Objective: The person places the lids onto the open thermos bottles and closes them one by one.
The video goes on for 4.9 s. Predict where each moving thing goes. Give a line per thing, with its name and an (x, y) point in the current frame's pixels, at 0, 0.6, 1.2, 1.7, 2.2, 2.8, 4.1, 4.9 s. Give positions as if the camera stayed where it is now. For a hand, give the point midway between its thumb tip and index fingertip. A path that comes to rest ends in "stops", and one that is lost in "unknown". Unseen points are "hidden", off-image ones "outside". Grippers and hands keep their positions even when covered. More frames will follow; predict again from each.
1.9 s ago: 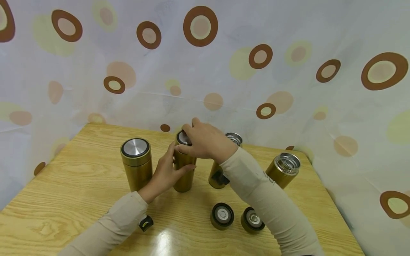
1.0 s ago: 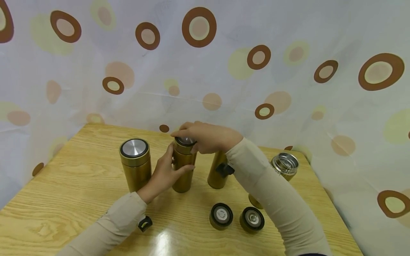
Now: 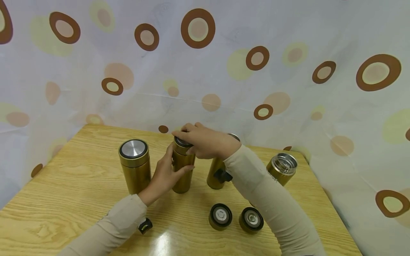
gold thermos lid with silver top: (220, 215) (220, 215) (220, 215) (220, 215) (220, 216) (221, 216) (243, 215) (246, 218)
right hand: (185, 143) (186, 143) (193, 132) (244, 163) (226, 209) (223, 212) (244, 210) (247, 213)

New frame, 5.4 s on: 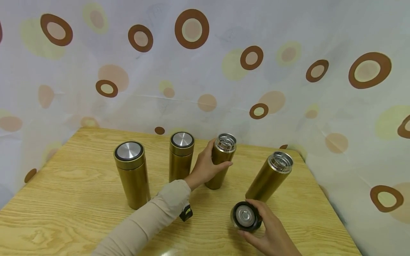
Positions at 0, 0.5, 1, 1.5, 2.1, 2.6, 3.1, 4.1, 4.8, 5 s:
gold thermos lid with silver top: (245, 216) (257, 199) (259, 182) (261, 155) (255, 142) (253, 137) (242, 131) (227, 138) stops
right hand: (244, 210) (258, 195) (261, 177) (262, 151) (260, 141) (257, 135) (246, 127) (226, 136) stops

